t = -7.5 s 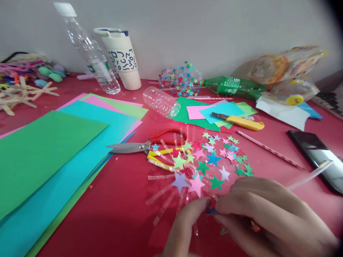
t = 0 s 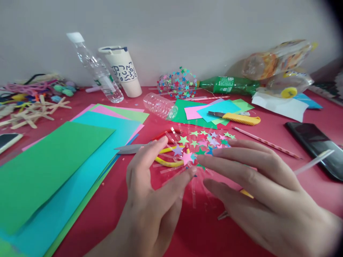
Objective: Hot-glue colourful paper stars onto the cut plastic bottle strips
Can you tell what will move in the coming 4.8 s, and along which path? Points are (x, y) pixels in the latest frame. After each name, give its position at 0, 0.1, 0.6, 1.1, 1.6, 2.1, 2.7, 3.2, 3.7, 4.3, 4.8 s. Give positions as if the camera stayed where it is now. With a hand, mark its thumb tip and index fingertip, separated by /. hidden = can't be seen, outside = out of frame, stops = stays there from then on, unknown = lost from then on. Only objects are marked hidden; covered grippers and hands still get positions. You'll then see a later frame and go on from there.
clear plastic bottle top cut into strips with paper stars: (192, 161) (192, 161) (193, 160) (191, 161) (195, 157) (201, 143) (196, 155) (196, 155) (195, 156) (195, 155) (202, 156)
large blue paper star: (195, 176) (192, 173) (192, 175) (191, 176) (191, 173) (217, 157) (224, 148) (226, 148) (224, 154) hidden hidden
left hand: (172, 188)/(193, 174) (173, 188)/(191, 168) (172, 190)/(187, 161) (149, 159)/(146, 154) (193, 178)/(189, 157) (207, 158)/(190, 147) (205, 169)/(183, 159) (206, 169)/(184, 157) (203, 165)/(182, 154) stops
right hand: (220, 190)/(204, 184) (222, 189)/(205, 183) (234, 184)/(213, 186) (235, 158)/(219, 154) (222, 157)/(209, 140) (265, 128)/(242, 115) (305, 160)/(286, 162) (255, 163)/(245, 154) (256, 167)/(248, 159) (252, 177)/(243, 178) (263, 171)/(250, 187)

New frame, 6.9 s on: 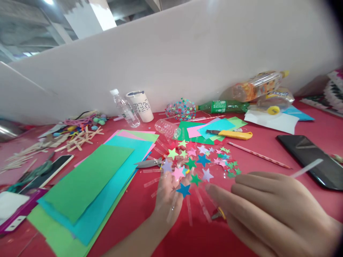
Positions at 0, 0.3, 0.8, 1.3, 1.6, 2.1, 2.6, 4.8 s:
clear plastic bottle top cut into strips with paper stars: (185, 171) (183, 170) (180, 166) (177, 163) (174, 156) (173, 155) hidden (198, 168)
large blue paper star: (184, 190) (183, 188) (182, 184) (180, 181) (178, 170) hidden hidden (201, 186)
left hand: (188, 177)/(179, 168) (191, 172)/(177, 158) unknown
right hand: (221, 220)/(210, 193) (235, 193)/(222, 188) (236, 174)/(223, 168) (249, 159)/(231, 154) (262, 165)/(244, 161) unknown

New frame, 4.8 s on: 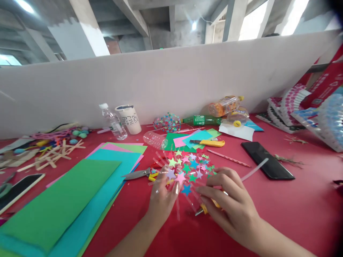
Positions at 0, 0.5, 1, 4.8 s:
clear plastic bottle top cut into strips with paper stars: (183, 174) (185, 179) (188, 180) hidden
left hand: (178, 185)/(176, 182) (178, 186)/(178, 184) (183, 182)/(182, 173) unknown
right hand: (207, 197)/(199, 194) (207, 196)/(198, 192) (204, 199)/(194, 191) (214, 165)/(207, 163)

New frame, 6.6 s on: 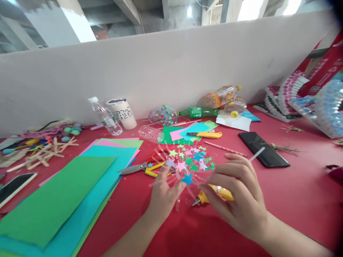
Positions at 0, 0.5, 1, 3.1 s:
right hand: (206, 182)/(206, 183) (204, 186)/(200, 179) (205, 184)/(201, 180) (204, 187)/(198, 181)

